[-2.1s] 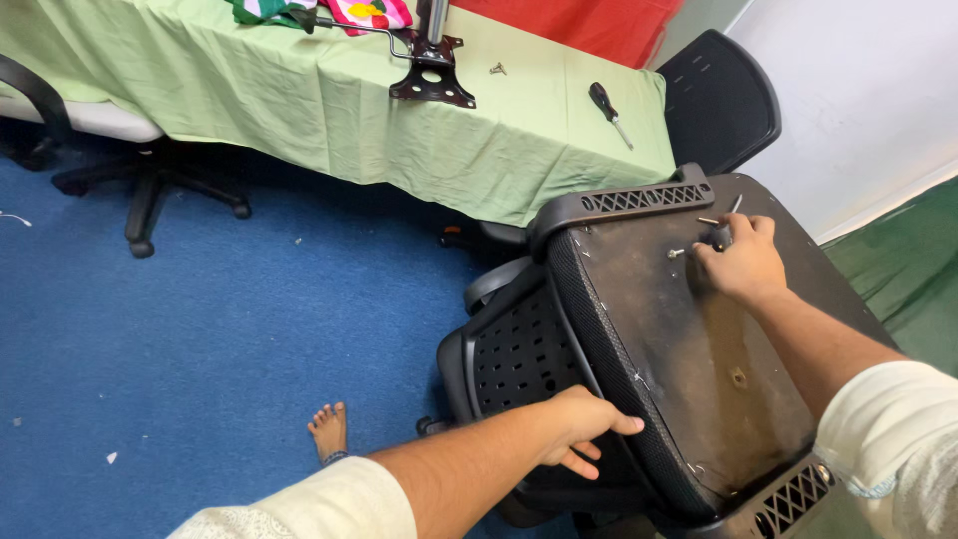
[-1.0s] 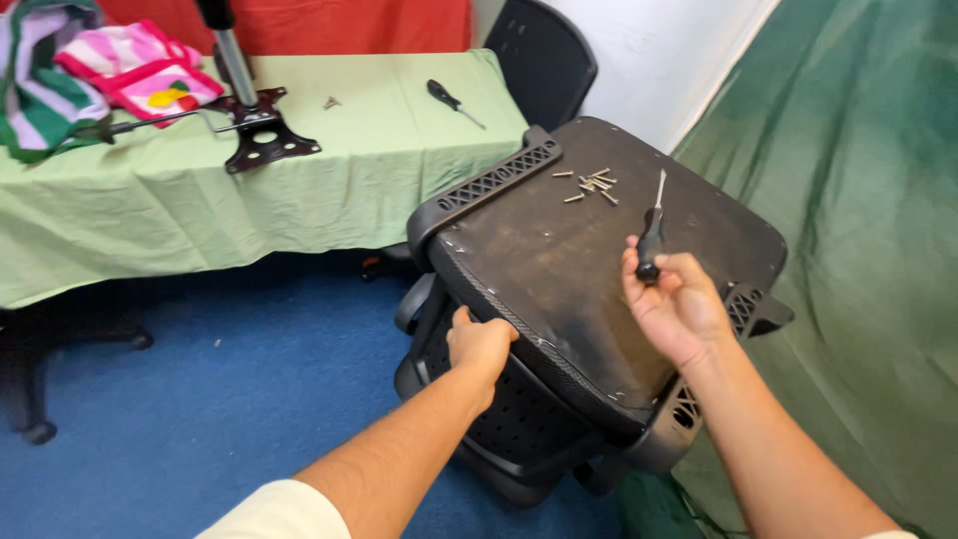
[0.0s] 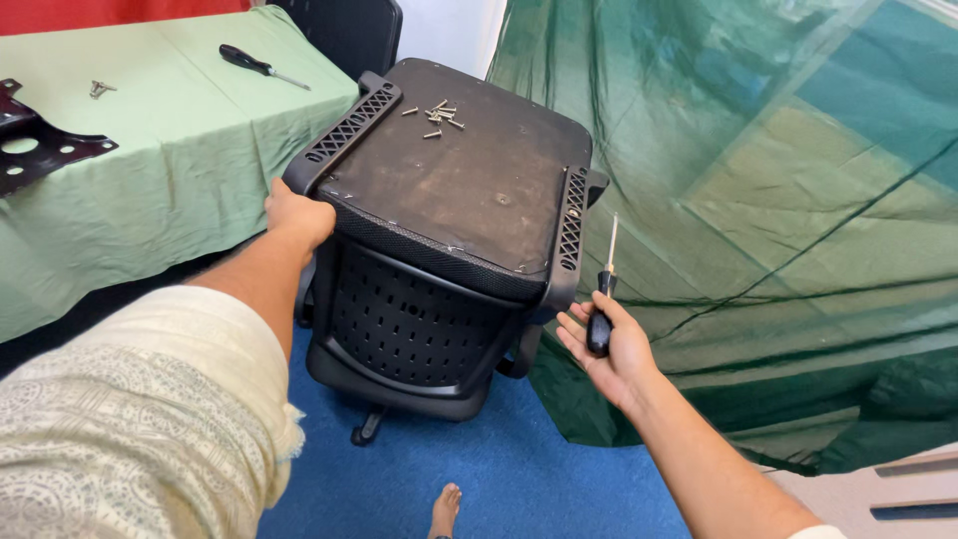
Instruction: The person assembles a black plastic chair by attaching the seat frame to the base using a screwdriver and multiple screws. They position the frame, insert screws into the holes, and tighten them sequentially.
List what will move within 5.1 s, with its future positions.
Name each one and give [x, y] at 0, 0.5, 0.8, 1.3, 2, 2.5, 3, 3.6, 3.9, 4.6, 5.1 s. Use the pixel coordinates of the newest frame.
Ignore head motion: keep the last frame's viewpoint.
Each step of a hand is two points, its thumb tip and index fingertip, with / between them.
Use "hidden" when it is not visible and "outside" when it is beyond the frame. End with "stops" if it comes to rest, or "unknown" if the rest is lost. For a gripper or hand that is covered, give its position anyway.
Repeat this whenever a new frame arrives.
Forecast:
large black-handled screwdriver: [605, 290] [614, 286] [621, 281] [614, 255] [600, 247] [599, 234] [596, 263] [619, 213] [606, 191] [582, 229] [567, 238]
black chair seat with armrests: [461, 172] [453, 173] [455, 172] [446, 169] [443, 174] [449, 174] [452, 188] [478, 191] [487, 193] [496, 196] [493, 199]
left hand: [322, 221]/[276, 179] [312, 214]/[292, 184] [319, 222]/[291, 186] [328, 231]/[300, 206] [350, 252]/[301, 216] [346, 246]/[308, 219] [323, 224]/[301, 200] [385, 206]/[320, 188] [456, 248]/[378, 230] [392, 238]/[350, 213] [365, 221]/[314, 211]
right hand: [598, 294]/[585, 303] [611, 287]/[592, 295] [617, 280]/[598, 288] [608, 258]/[598, 269] [580, 265]/[585, 265] [588, 258]/[587, 255] [585, 284]/[585, 286] [601, 242]/[606, 232] [604, 219]/[604, 203] [590, 254]/[584, 245] [572, 261]/[562, 254]

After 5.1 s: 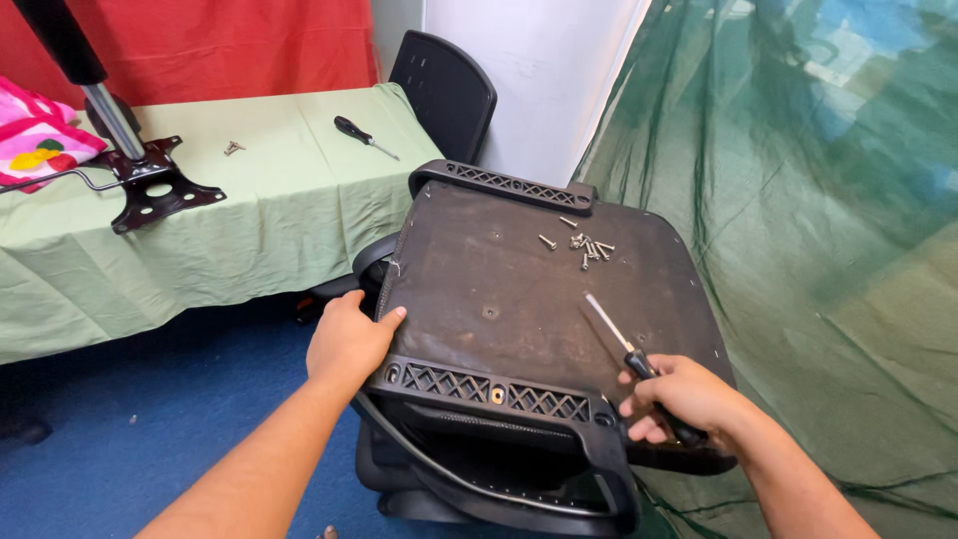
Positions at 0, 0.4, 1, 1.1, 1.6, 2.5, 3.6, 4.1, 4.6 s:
large black-handled screwdriver: [639, 365] [698, 332] [689, 388] [687, 390] [685, 298] [685, 312] [642, 296] [642, 294] [648, 301]
black chair seat with armrests: [551, 307] [544, 328] [527, 337] [524, 338] [507, 342] [519, 342] [486, 323] stops
left hand: [401, 313]/[355, 292] [424, 355]/[314, 345] [384, 317]/[295, 294] [379, 306]/[298, 282] [415, 338]/[324, 319] [398, 331]/[396, 357] [364, 310]/[363, 328] stops
right hand: [641, 398]/[630, 383] [682, 358]/[685, 346] [678, 414]/[677, 394] [674, 411]/[678, 401] [670, 316]/[673, 308] [673, 334]/[673, 323] [635, 317]/[629, 302] [636, 315]/[630, 304] [642, 322]/[635, 300]

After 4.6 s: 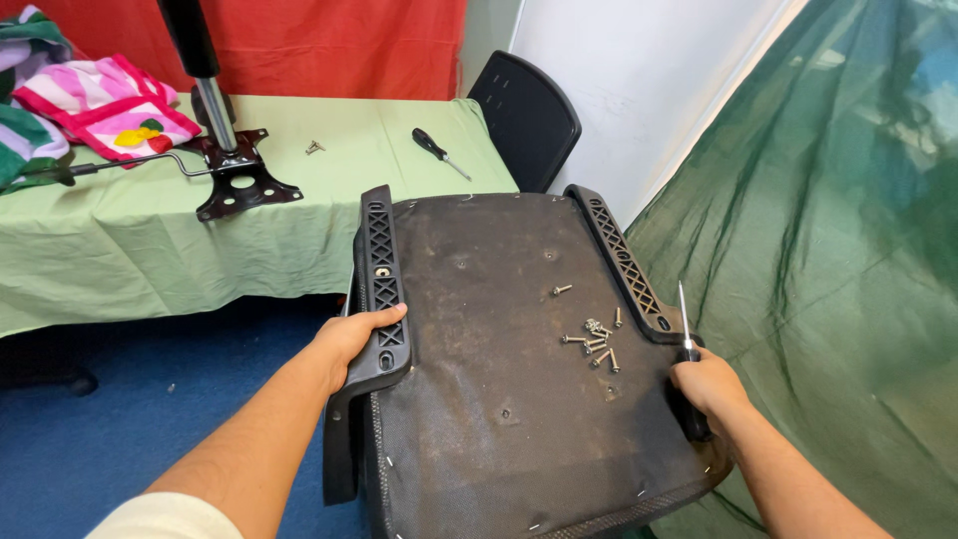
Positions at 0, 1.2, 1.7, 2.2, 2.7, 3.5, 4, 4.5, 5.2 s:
large black-handled screwdriver: [689, 355] [681, 330] [673, 332] [673, 330] [679, 332] [658, 351] [662, 320] [776, 298] [718, 321]
black chair seat with armrests: [516, 356] [519, 345] [512, 341] [520, 343] [516, 342] [516, 342] [516, 342] [516, 342] [528, 329]
left hand: [404, 312]/[399, 327] [403, 305]/[369, 295] [396, 321]/[345, 279] [396, 326]/[335, 283] [576, 383]/[561, 364] [594, 360]/[583, 348] [593, 348]/[591, 340] [604, 291]/[597, 300] [657, 318]/[632, 289]
right hand: [678, 376]/[674, 350] [669, 349]/[664, 307] [665, 350]/[671, 306] [667, 352]/[655, 312] [658, 345]/[651, 336] [643, 351]/[634, 346] [680, 344]/[677, 320] [807, 248]/[805, 256] [673, 306]/[662, 291]

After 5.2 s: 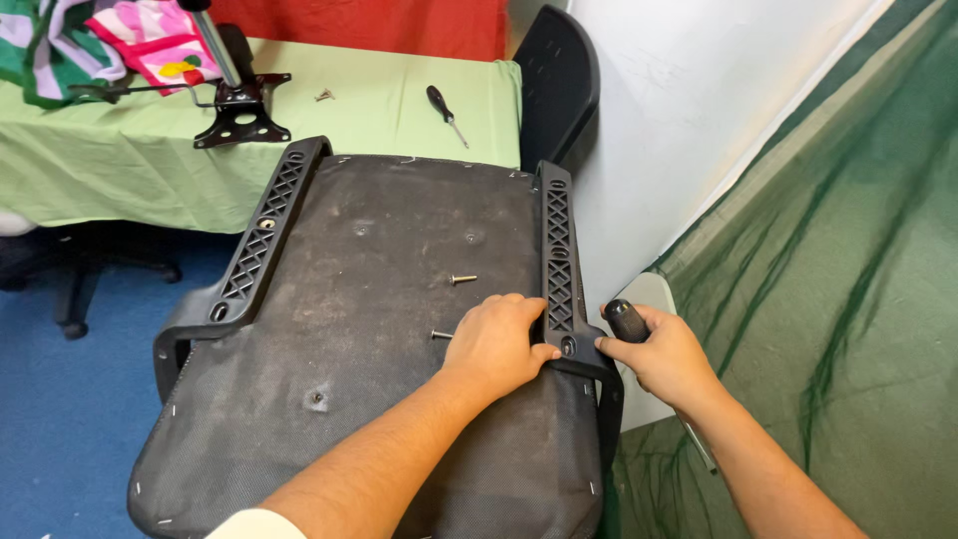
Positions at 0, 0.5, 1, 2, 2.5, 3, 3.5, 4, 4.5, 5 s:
large black-handled screwdriver: [656, 374] [616, 315] [605, 293] [593, 237] [588, 236] [611, 277] [642, 348] [643, 328] [678, 270] [660, 263]
silver screw: hidden hidden hidden hidden hidden hidden [527, 250] [562, 295] [558, 322] [558, 327]
left hand: [558, 353]/[543, 310] [565, 375]/[549, 314] [572, 374]/[557, 319] [556, 229]/[517, 194] [550, 233]/[515, 197] [546, 237]/[513, 205] [525, 252]/[532, 244] [562, 300]/[562, 288] [559, 326]/[565, 310] [555, 332]/[566, 323]
right hand: [600, 341]/[601, 320] [575, 286]/[574, 263] [570, 272]/[573, 252] [558, 201]/[561, 197] [553, 202]/[554, 196] [566, 233]/[575, 227] [597, 298]/[598, 291] [636, 270]/[637, 253] [702, 225]/[724, 198] [684, 220]/[712, 190]

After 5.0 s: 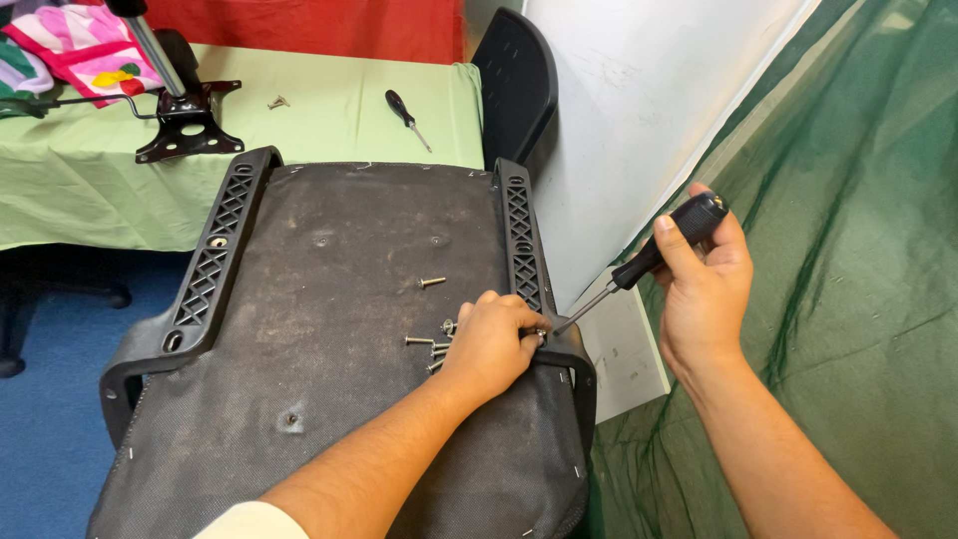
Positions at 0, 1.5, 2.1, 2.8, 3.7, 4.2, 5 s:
large black-handled screwdriver: [641, 265] [617, 269] [613, 270] [588, 277] [585, 276] [570, 271] [569, 275]
left hand: [538, 339]/[548, 328] [534, 338]/[534, 335] [533, 337]/[535, 334] [536, 335]/[537, 338] [514, 331]/[532, 318] [559, 326]/[557, 306] [552, 317]/[552, 308]
right hand: [663, 221]/[689, 189] [631, 229]/[658, 189] [623, 232]/[654, 185] [595, 248]/[618, 182] [574, 260]/[621, 188] [568, 254]/[573, 198] [588, 246]/[577, 192]

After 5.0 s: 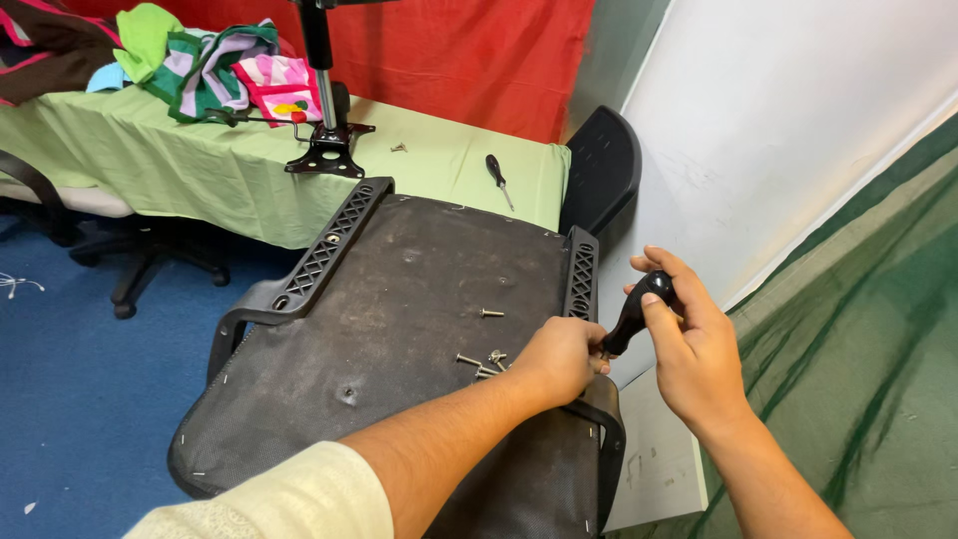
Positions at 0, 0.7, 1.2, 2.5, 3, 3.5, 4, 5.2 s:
left hand: [602, 365]/[603, 358] [629, 361]/[627, 334] [627, 362]/[618, 337] [621, 359]/[626, 328] [619, 357]/[633, 329] [613, 354]/[632, 323] [627, 360]/[626, 337] [630, 378]/[635, 337]
right hand: [645, 299]/[645, 254] [645, 288]/[640, 249] [649, 284]/[650, 259] [614, 292]/[645, 283] [631, 293]/[634, 265] [634, 296]/[638, 258] [643, 295]/[651, 277] [642, 295]/[649, 310]

